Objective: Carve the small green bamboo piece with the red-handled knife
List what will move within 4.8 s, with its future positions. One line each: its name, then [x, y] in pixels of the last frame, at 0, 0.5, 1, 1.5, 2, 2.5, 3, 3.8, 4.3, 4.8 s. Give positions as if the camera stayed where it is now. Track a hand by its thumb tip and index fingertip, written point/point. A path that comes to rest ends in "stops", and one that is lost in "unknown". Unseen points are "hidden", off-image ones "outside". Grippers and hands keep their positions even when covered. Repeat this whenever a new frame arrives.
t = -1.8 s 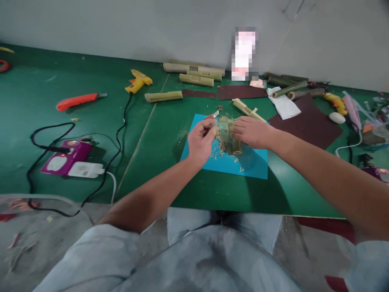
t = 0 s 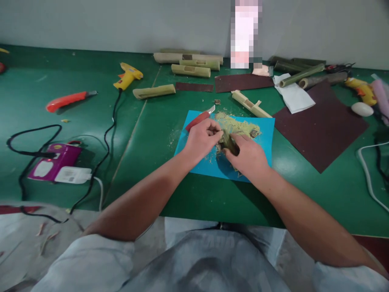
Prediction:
small green bamboo piece: [230, 144] [231, 144] [231, 145] [232, 146] [231, 145] [234, 151] [232, 155] [233, 156] [233, 156] [231, 153]
small dark sandpaper scrap: hidden [222, 134] [220, 133] [223, 137] [219, 132] [226, 137] [228, 139] [229, 140] [228, 138] [222, 130]
left hand: [222, 132]/[220, 132] [225, 131]/[223, 131] [224, 136]/[224, 134] [225, 141]/[226, 134] [219, 130]/[218, 128] [226, 136]/[225, 132] [226, 138]/[227, 135] [227, 138]/[226, 139] [226, 138]/[223, 142] [221, 131]/[218, 132]
right hand: [227, 148]/[228, 137] [227, 148]/[229, 139] [227, 147]/[229, 143] [227, 147]/[229, 142] [227, 148]/[229, 142] [226, 143]/[228, 138] [229, 142]/[229, 146] [228, 143]/[234, 148] [227, 143]/[232, 147] [228, 143]/[230, 141]

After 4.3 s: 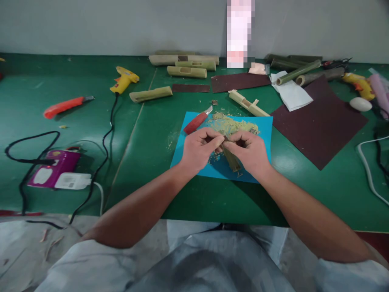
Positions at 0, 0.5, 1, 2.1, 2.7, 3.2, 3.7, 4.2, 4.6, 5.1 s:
small green bamboo piece: [232, 157] [230, 153] [229, 144] [227, 150] stops
small dark sandpaper scrap: [226, 139] [219, 130] [218, 133] hidden hidden hidden hidden hidden hidden hidden
left hand: [224, 138]/[221, 142] [219, 132]/[215, 133] [217, 133]/[215, 130] [219, 130]/[218, 132] [219, 132]/[218, 135] [220, 133]/[219, 135] [221, 136]/[220, 139] [221, 135]/[219, 139] stops
right hand: [225, 143]/[231, 147] [226, 143]/[229, 142] [228, 150]/[231, 143] [225, 153]/[227, 137] [225, 154]/[227, 138] stops

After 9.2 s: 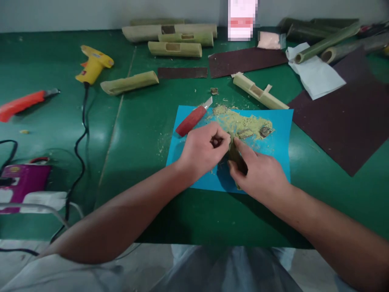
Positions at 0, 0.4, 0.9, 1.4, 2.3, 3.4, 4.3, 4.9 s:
left hand: [227, 136]/[224, 141] [227, 133]/[226, 138] [227, 133]/[226, 138] [229, 137]/[226, 142] [228, 136]/[226, 141] [226, 134]/[223, 139] [221, 127]/[222, 128] [223, 125]/[224, 122]

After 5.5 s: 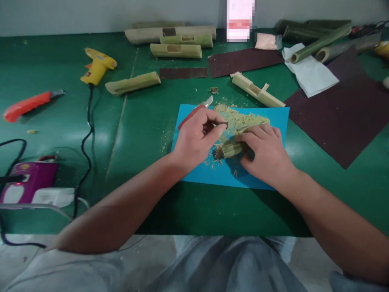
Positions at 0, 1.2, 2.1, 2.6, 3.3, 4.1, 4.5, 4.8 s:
small dark sandpaper scrap: [226, 124] [221, 154] [223, 151] [225, 150] [221, 151] [220, 152] [227, 146] [226, 148]
left hand: [222, 126]/[222, 123] [224, 156]/[222, 154] [226, 153]/[223, 151] stops
right hand: [246, 153]/[236, 142] [229, 159]/[229, 149] stops

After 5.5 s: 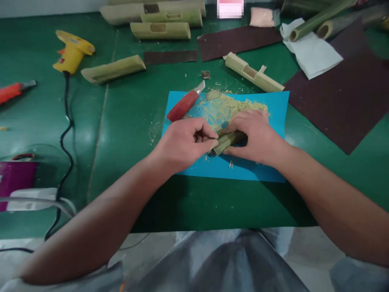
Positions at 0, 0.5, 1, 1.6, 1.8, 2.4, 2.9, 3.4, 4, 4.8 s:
small dark sandpaper scrap: [216, 140] [219, 140] [224, 134] [225, 134] [216, 143] [219, 140] [222, 138] [218, 144] [222, 141] [222, 144]
left hand: [221, 139]/[217, 138] [221, 141]/[217, 140] [219, 141]/[218, 140] [220, 140]/[218, 140] [219, 142]/[217, 141] [261, 56]/[256, 59] [222, 140]/[220, 138] [219, 146]/[217, 145] [222, 145]/[218, 145] [226, 144]/[222, 144]

